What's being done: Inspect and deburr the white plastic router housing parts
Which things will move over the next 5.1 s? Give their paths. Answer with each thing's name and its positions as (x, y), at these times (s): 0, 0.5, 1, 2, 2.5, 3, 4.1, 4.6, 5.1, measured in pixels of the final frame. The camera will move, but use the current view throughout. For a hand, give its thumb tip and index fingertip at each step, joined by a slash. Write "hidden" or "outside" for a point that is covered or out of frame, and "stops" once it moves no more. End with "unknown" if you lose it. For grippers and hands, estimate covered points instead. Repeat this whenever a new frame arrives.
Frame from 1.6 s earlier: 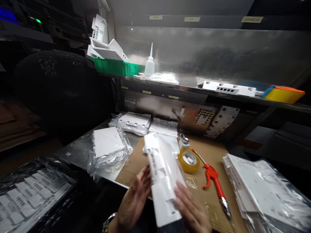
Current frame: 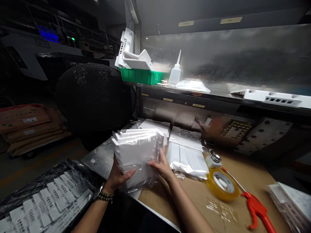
white plastic router housing: (136, 157) (144, 166) (156, 166) hidden hidden hidden hidden hidden hidden
stack of bagged white housings: (138, 154) (146, 159) (158, 157) outside outside outside hidden hidden hidden
clear plastic bag: (136, 163) (144, 171) (155, 171) hidden hidden hidden hidden hidden hidden
left hand: (136, 169)/(125, 150) (138, 178)/(139, 162) (143, 181)/(140, 150) outside outside outside/(49, 220) unknown
right hand: (147, 163)/(152, 146) (149, 175)/(152, 163) (155, 177)/(156, 168) (146, 182)/(150, 160) (147, 180)/(150, 160) (143, 190)/(143, 185) unknown

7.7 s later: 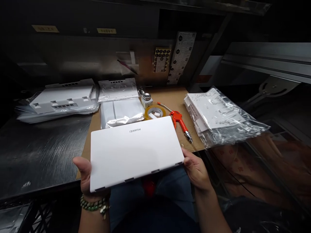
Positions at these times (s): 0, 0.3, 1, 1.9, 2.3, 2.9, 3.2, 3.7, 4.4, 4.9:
white plastic router housing: (135, 152) (135, 151) (141, 149) (102, 146) (112, 141) (115, 140) (116, 139) (101, 135) (109, 133) (110, 133)
small white wipe: (155, 115) (155, 115) hidden (154, 114) (125, 138) (117, 149) (118, 146) (147, 93) (145, 96) (113, 135)
left hand: (73, 159)/(109, 142) (81, 152)/(110, 146) (113, 162)/(117, 156) (90, 166)/(85, 159) (109, 161)/(104, 156) (114, 161)/(114, 154) (114, 160)/(113, 153) (98, 155)/(93, 150) (110, 149)/(107, 143) (110, 149)/(109, 143)
right hand: (185, 158)/(172, 145) (181, 156)/(171, 144) (176, 146)/(174, 138) (152, 109)/(155, 108) (130, 141)/(124, 137) (123, 150)/(115, 148) (123, 146)/(116, 145) (150, 92)/(148, 93) (149, 93)/(147, 96) (114, 138)/(109, 138)

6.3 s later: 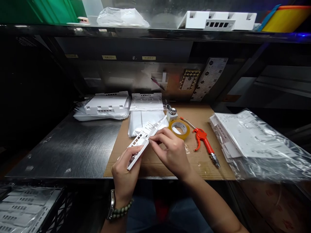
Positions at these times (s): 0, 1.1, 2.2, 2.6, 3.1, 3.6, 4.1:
white plastic router housing: (145, 138) (170, 147) (145, 148) (134, 148) (135, 158) (146, 169) (153, 166)
small white wipe: (150, 139) (224, 141) (146, 175) (182, 148) (193, 138) (183, 130) (187, 129)
left hand: (142, 154)/(143, 150) (119, 140)/(146, 131) (122, 141)/(137, 135) (98, 147)/(110, 135) (97, 155)/(105, 141) (106, 165)/(110, 156) (137, 164)/(132, 145)
right hand: (151, 142)/(148, 144) (223, 141)/(216, 137) (151, 175)/(147, 173) (190, 149)/(187, 147) (197, 140)/(194, 138) (190, 132)/(186, 129) (189, 130)/(187, 129)

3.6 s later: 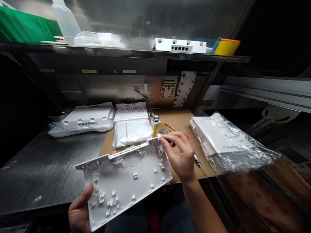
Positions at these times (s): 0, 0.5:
white plastic router housing: (127, 180) (136, 175)
small white wipe: (159, 137) (166, 135)
left hand: (83, 182)/(88, 171) (118, 176)/(114, 157)

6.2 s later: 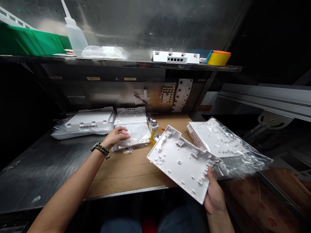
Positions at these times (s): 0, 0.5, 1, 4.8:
white plastic router housing: (184, 163) (125, 169) (142, 151) hidden
clear plastic bag: (132, 136) (132, 133) (133, 125) hidden
left hand: (132, 137)/(127, 132) (140, 137)/(137, 141) (129, 132)/(132, 127) unknown
right hand: (209, 166)/(198, 160) (149, 143)/(146, 150) (163, 144)/(156, 145) outside

